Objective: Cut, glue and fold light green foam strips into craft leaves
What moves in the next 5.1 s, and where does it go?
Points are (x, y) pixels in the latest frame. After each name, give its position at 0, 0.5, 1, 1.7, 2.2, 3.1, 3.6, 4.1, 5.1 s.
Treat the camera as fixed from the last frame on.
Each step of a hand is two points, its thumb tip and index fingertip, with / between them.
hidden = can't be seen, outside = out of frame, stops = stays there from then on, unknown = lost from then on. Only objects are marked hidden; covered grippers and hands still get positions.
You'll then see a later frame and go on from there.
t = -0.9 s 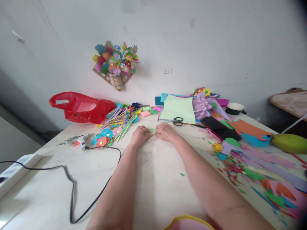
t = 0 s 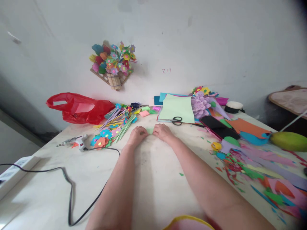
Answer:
right hand: (153, 133)/(154, 134) (151, 134)/(153, 133) (151, 133)/(152, 133) (151, 133)/(153, 133) (150, 132)/(154, 133) (153, 133)/(157, 133) (158, 132)/(161, 133) (161, 132)/(166, 133) (165, 132)/(169, 132)

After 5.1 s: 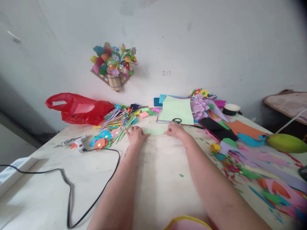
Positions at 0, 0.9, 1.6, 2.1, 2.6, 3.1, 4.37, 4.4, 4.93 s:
right hand: (165, 133)/(169, 133) (164, 132)/(163, 129) (153, 132)/(154, 130) (156, 132)/(157, 131) (153, 133)/(153, 133) (154, 134)/(154, 134) (149, 132)/(155, 133) stops

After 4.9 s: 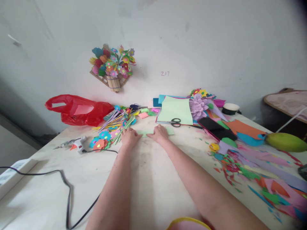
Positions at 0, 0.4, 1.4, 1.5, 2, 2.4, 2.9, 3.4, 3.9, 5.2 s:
left hand: (141, 135)/(137, 137) (141, 133)/(137, 129) (136, 134)/(134, 127) (136, 134)/(134, 127) (151, 133)/(146, 126) unknown
right hand: (147, 134)/(154, 132) (147, 134)/(154, 132) (151, 133)/(154, 134) (152, 133)/(155, 134) (153, 133)/(155, 134) (154, 133)/(155, 128) (159, 131)/(158, 126) unknown

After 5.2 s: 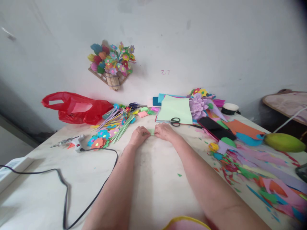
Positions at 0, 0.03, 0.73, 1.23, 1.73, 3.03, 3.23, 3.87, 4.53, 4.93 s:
left hand: (149, 135)/(150, 135) (149, 135)/(150, 135) (142, 125)/(139, 124) (147, 129)/(148, 131) (144, 128)/(147, 128) (146, 134)/(147, 134) (146, 134)/(146, 134) (146, 133)/(145, 134) (145, 133)/(144, 134) (143, 133)/(141, 134)
right hand: (156, 134)/(155, 135) (156, 134)/(155, 135) (156, 129)/(155, 131) (155, 129)/(153, 130) (157, 127)/(154, 127) (154, 133)/(154, 134) (154, 133)/(154, 134) (153, 132)/(155, 132) (150, 131)/(155, 131) (148, 131)/(156, 131)

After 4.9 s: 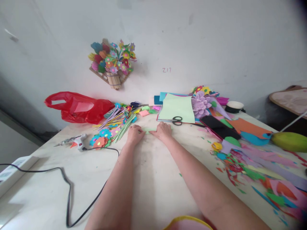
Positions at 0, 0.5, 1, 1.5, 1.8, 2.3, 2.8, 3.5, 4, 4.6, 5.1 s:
left hand: (144, 132)/(143, 133) (140, 133)/(138, 134) (138, 134)/(136, 135) (138, 134)/(135, 135) (138, 133)/(135, 135) (137, 133)/(135, 124) (141, 132)/(143, 127) (148, 132)/(145, 128) (141, 132)/(137, 128) (133, 127)/(133, 123) (144, 128)/(147, 125)

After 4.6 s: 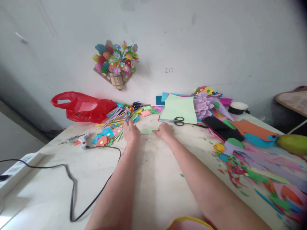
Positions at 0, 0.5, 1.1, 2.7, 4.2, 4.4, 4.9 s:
light green foam strip: (151, 130) (153, 129) (154, 130) (163, 130) (158, 129) (157, 130) (154, 131)
left hand: (135, 126)/(135, 123) (146, 128)/(148, 125) (149, 130)/(149, 127) (161, 129)/(151, 126) (156, 130)/(150, 126) (154, 130)/(148, 127) (144, 132)/(141, 128)
right hand: (153, 130)/(159, 130) (152, 130)/(157, 131) (157, 132)/(160, 133) (170, 131)/(174, 132) (159, 132)/(161, 130) (161, 132)/(162, 131) (163, 131)/(164, 131)

